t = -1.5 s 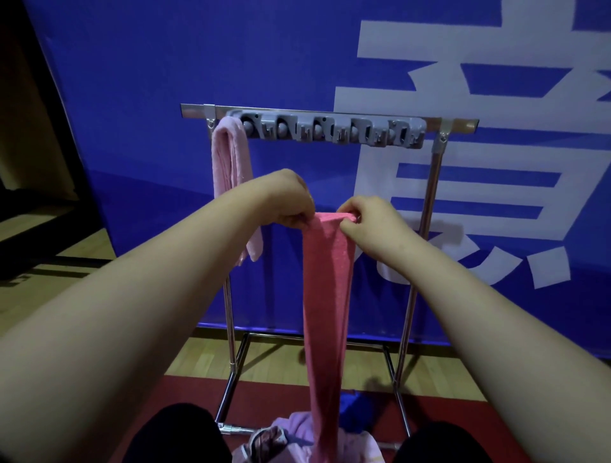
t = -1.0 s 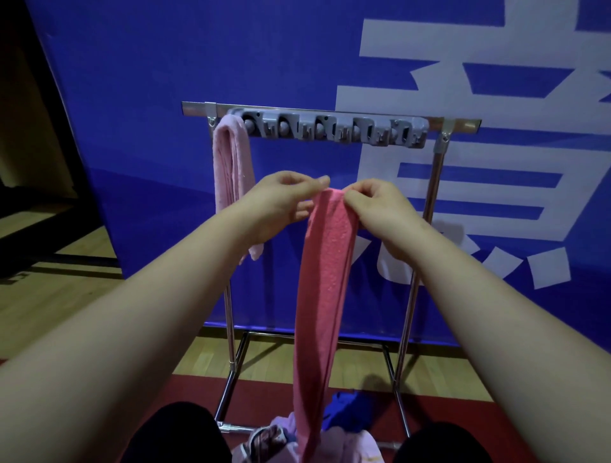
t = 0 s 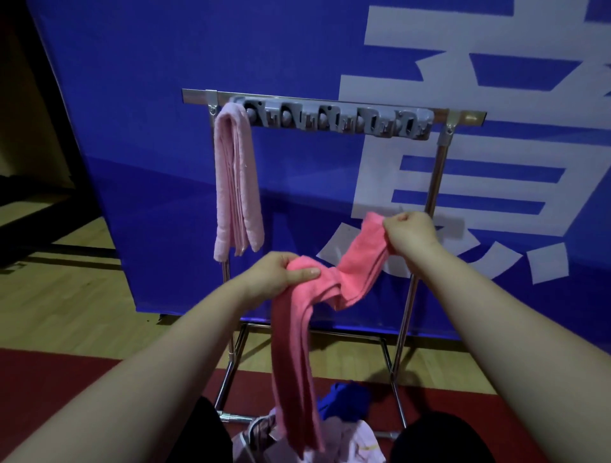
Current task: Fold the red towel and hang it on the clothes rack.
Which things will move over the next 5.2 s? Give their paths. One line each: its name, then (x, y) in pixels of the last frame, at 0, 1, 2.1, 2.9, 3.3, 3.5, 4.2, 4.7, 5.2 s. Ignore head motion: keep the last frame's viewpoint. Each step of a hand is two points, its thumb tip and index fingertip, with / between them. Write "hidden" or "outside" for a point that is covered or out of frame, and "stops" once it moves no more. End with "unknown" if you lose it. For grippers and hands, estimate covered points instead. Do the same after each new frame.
red towel: (304, 301) (354, 306) (324, 306) (328, 316) (299, 330) (298, 325) (299, 316) (307, 279) (272, 224)
left hand: (321, 272)/(317, 273) (347, 238)/(333, 233) (319, 263)/(319, 253) (308, 239)/(313, 223) (317, 227)/(317, 216) (312, 228)/(313, 219) (319, 244)/(318, 248) (302, 192)/(290, 199) (269, 143)/(266, 147)
right hand: (391, 228)/(387, 229) (318, 257)/(310, 249) (339, 220)/(325, 207) (339, 243)/(337, 227) (322, 251)/(314, 224) (324, 248)/(310, 225) (321, 226)/(314, 219) (318, 199)/(305, 189) (297, 142)/(291, 136)

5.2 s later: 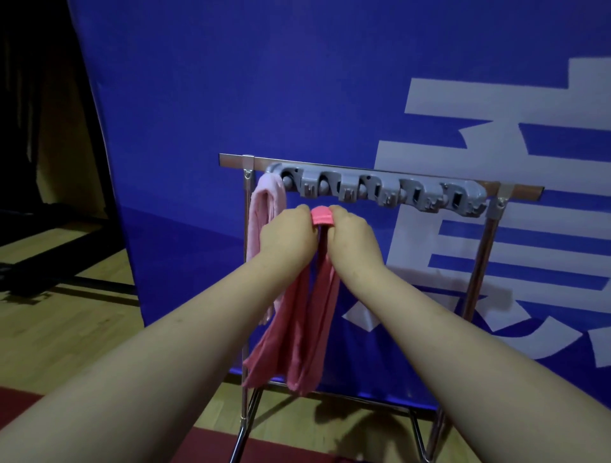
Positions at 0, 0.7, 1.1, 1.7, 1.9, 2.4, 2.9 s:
red towel: (305, 310) (306, 260) (299, 255) (302, 267) (302, 265) (306, 245) (306, 250)
left hand: (306, 221)/(304, 225) (282, 198)/(283, 191) (272, 221)/(275, 225) (299, 197)/(299, 198) (298, 220)/(301, 216) (299, 277)/(299, 276) (294, 324)/(290, 321)
right hand: (337, 222)/(330, 213) (329, 180)/(323, 178) (323, 191)/(318, 187) (312, 207)/(314, 193) (314, 221)/(320, 203) (309, 266)/(313, 267) (304, 316)/(311, 315)

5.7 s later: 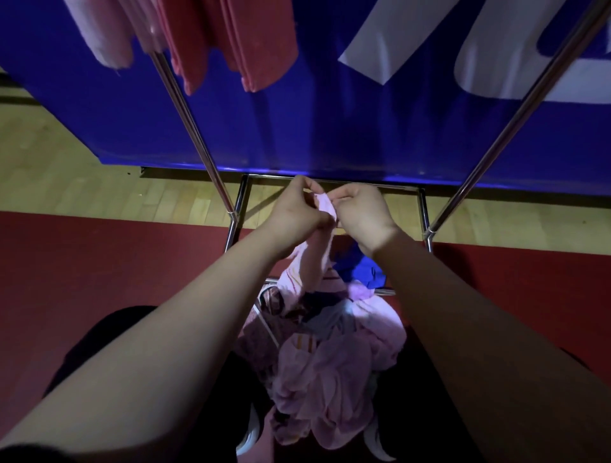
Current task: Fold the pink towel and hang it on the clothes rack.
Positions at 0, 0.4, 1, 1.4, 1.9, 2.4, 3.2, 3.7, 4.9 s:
pink striped towel: (310, 258) (325, 235) (339, 225) (316, 223) (334, 233) (332, 225) (320, 194) (344, 164) hidden
left hand: (329, 222)/(321, 195) (325, 200)/(321, 184) (349, 215)/(348, 219) (312, 161)/(316, 172) (334, 202)/(335, 168) (334, 189)/(323, 190) (301, 148)/(280, 171) (303, 88)/(285, 121) unknown

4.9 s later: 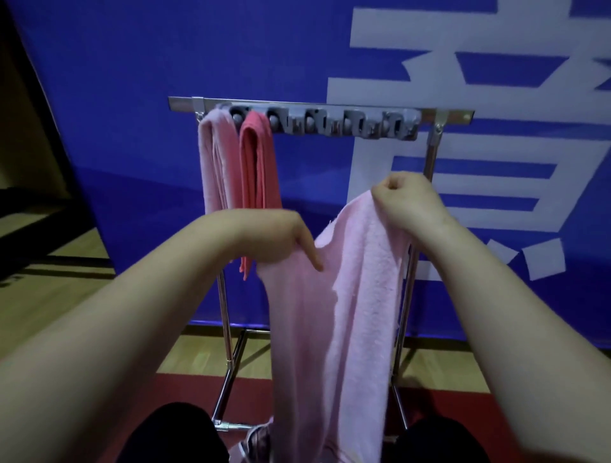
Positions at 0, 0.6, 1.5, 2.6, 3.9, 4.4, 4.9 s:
pink striped towel: (336, 325) (339, 333) (314, 335) (324, 319) (330, 325) (340, 336) (313, 331)
left hand: (274, 237)/(322, 263) (328, 259)/(339, 239) (310, 248)/(319, 242) (292, 225)/(279, 224) (319, 236)/(346, 226) (320, 232)/(332, 233) (319, 226)/(329, 231)
right hand: (382, 185)/(377, 199) (340, 222)/(341, 231) (318, 244)/(319, 241) (370, 230)/(368, 229) (387, 202)/(388, 195) (352, 221)/(335, 222) (325, 234)/(331, 220)

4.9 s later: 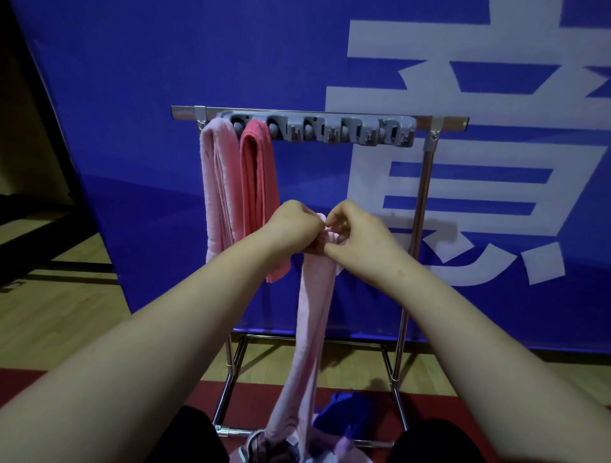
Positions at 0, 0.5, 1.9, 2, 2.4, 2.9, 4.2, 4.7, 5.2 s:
pink striped towel: (310, 334) (326, 340) (319, 337) (325, 334) (326, 325) (314, 318) (303, 343) (329, 359) (325, 356)
left hand: (316, 231)/(326, 236) (309, 252)/(303, 246) (319, 227)/(320, 224) (321, 220)/(317, 214) (333, 287)/(330, 272) (311, 349)/(308, 351) (329, 270)/(323, 275) (339, 302)/(330, 267) (335, 275)/(324, 267)
right hand: (321, 239)/(327, 225) (344, 241)/(340, 239) (326, 228)/(327, 233) (326, 220)/(328, 228) (336, 193)/(337, 204) (367, 169)/(366, 182) (334, 287)/(315, 251) (336, 280)/(331, 275) (330, 262)/(330, 260)

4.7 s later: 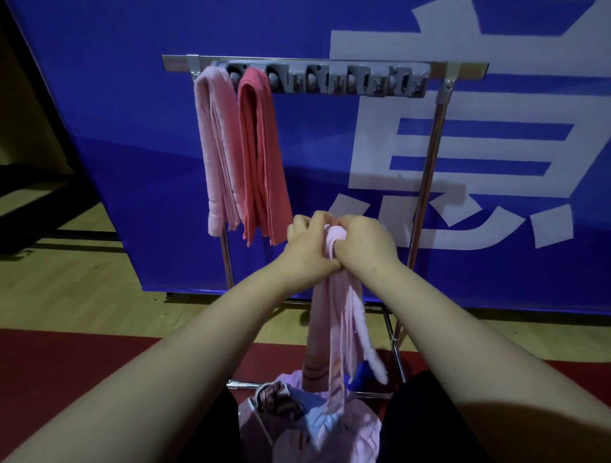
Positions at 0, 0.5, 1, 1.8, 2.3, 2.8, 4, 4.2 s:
pink striped towel: (334, 315) (330, 312) (327, 297) (324, 218) (305, 174) (299, 143) (300, 140) (300, 154)
left hand: (344, 260)/(335, 225) (340, 233)/(329, 225) (329, 215)/(331, 208) (326, 141)/(317, 137) (296, 92)/(292, 91) (280, 62)/(281, 48) (292, 152)/(290, 148) (291, 182)/(288, 185)
right hand: (341, 238)/(337, 234) (335, 219)/(335, 219) (342, 221)/(340, 212) (338, 141)/(333, 127) (321, 89)/(319, 83) (319, 60)/(312, 53) (304, 153)/(310, 148) (305, 185)/(308, 187)

